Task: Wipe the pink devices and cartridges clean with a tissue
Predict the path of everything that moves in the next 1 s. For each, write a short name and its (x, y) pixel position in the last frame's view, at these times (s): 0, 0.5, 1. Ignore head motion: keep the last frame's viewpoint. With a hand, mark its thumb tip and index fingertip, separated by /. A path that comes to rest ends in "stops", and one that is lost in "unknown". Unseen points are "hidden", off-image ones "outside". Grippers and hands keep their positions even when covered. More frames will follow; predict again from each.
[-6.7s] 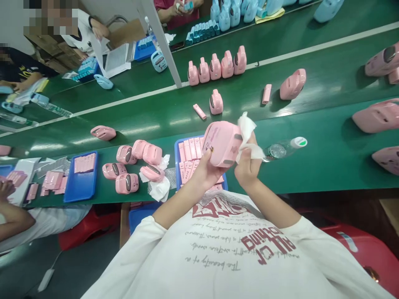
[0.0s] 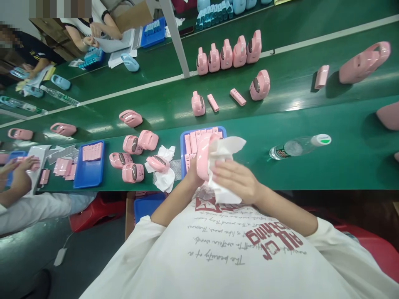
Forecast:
white tissue: (224, 166) (221, 164) (254, 150)
right hand: (224, 182)/(213, 174) (224, 182)/(216, 177) (276, 153)/(241, 139)

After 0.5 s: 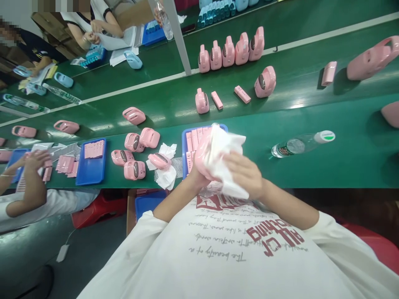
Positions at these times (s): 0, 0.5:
white tissue: (224, 159) (257, 146)
right hand: (227, 178)/(219, 172) (280, 149)/(244, 135)

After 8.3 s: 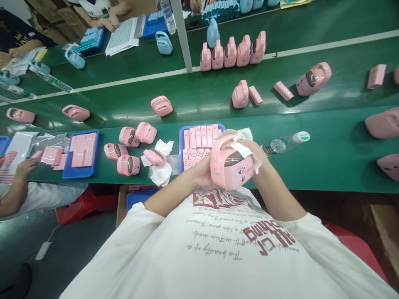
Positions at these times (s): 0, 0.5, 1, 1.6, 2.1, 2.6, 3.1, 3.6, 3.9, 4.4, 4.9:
white tissue: (246, 146) (245, 147) (253, 164) (253, 153) (253, 157) (250, 133) (254, 123) (256, 123) (247, 141) (252, 157) (244, 164)
pink device with handle: (231, 162) (228, 154) (221, 143) (234, 140) (242, 146) (242, 144) (245, 131) (245, 127) stops
pink device with handle: (161, 105) (161, 105) (161, 105) (161, 105) (161, 105) (161, 105) (175, 103) (169, 124) (165, 136) stops
bunch of pink cartridges: hidden hidden hidden hidden hidden hidden hidden hidden hidden (190, 148) (201, 167)
left hand: (224, 144)/(240, 158) (232, 164)/(222, 139) (201, 142)/(223, 140) (237, 156)/(227, 139) (240, 158)/(245, 151) (221, 125)/(222, 117) (170, 105)/(171, 104) unknown
right hand: (235, 140)/(230, 145) (237, 141)/(237, 138) (247, 176)/(238, 169) (246, 138)/(240, 138) (250, 141)/(249, 142) (241, 133)/(250, 133) (248, 122)/(255, 120) (248, 122)/(254, 120) (248, 136)/(248, 135) (251, 155)/(253, 153) (242, 162)/(245, 158)

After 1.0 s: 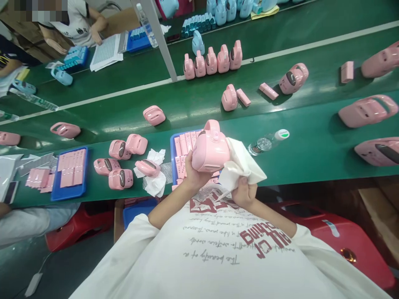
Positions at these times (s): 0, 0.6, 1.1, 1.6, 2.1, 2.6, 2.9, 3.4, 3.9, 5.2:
white tissue: (241, 166) (241, 155) (242, 158) (238, 135) (240, 125) (241, 125) (235, 143) (241, 158) (235, 165) (202, 165)
pink device with handle: (210, 148) (222, 144) (231, 149) (232, 146) (233, 134) (232, 130) stops
pink device with handle: (154, 115) (154, 115) (154, 115) (154, 115) (162, 113) (159, 134) (156, 146) stops
bunch of pink cartridges: hidden hidden hidden hidden hidden hidden hidden (181, 156) (189, 175) (215, 153)
left hand: (189, 149)/(211, 145) (225, 159)/(214, 144) (231, 160)/(234, 153) (209, 130)/(210, 123) (159, 115)/(160, 114) unknown
right hand: (236, 179)/(228, 171) (232, 141)/(228, 141) (237, 143)/(237, 144) (230, 136)/(238, 135) (235, 125)/(241, 122) (234, 125)/(239, 122) (235, 139)/(235, 138) (240, 157)/(242, 154) (233, 164)/(235, 160) (213, 181)/(200, 168)

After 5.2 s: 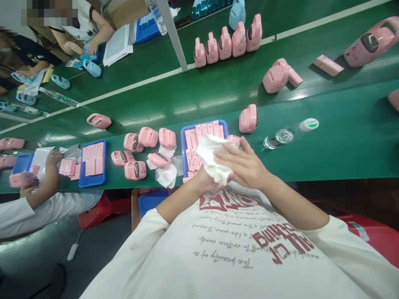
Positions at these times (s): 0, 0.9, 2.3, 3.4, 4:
white tissue: (214, 158) (232, 149) (223, 140) (245, 126) (236, 104)
pink device with handle: (248, 119) (248, 119) (248, 119) (247, 115) (232, 103)
bunch of pink cartridges: (228, 145) (239, 151) (220, 157) (218, 142) (195, 157)
left hand: (220, 149)/(230, 161) (235, 158)/(238, 151) (204, 142)/(229, 146) (212, 138)/(224, 141) (194, 144)/(197, 144)
right hand: (225, 175)/(212, 162) (239, 154)/(235, 150) (224, 155)/(216, 143) (247, 118)/(251, 120) (232, 98)/(237, 91)

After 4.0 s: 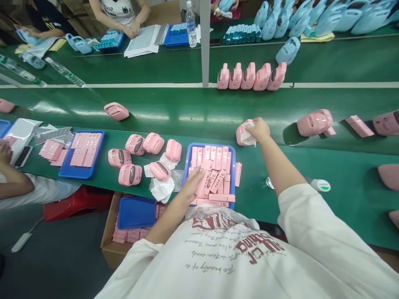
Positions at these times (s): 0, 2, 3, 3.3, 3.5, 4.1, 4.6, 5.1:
white tissue: (249, 135) (221, 134) (237, 189) (217, 197) (237, 194) (251, 185) (222, 178) (220, 188)
pink device with handle: (245, 133) (242, 124) stops
bunch of pink cartridges: (203, 183) (201, 171) (221, 190) (232, 201) (248, 198) (247, 187) (246, 178) (246, 178)
bunch of pink cartridges: hidden hidden hidden hidden (208, 182) (203, 179) (200, 200) (200, 211)
left hand: (206, 170)/(207, 168) (207, 172)/(201, 152) (221, 204)/(223, 182) (227, 219)/(234, 193) (212, 191)/(215, 178) (204, 183)/(205, 174) (203, 195)/(211, 193) (203, 195)/(210, 207)
right hand: (247, 129)/(252, 123) (223, 126)/(221, 128) (240, 180)/(237, 179) (232, 196)/(230, 194) (248, 187)/(247, 189) (255, 183)/(254, 180) (230, 179)/(226, 173) (225, 195)/(219, 186)

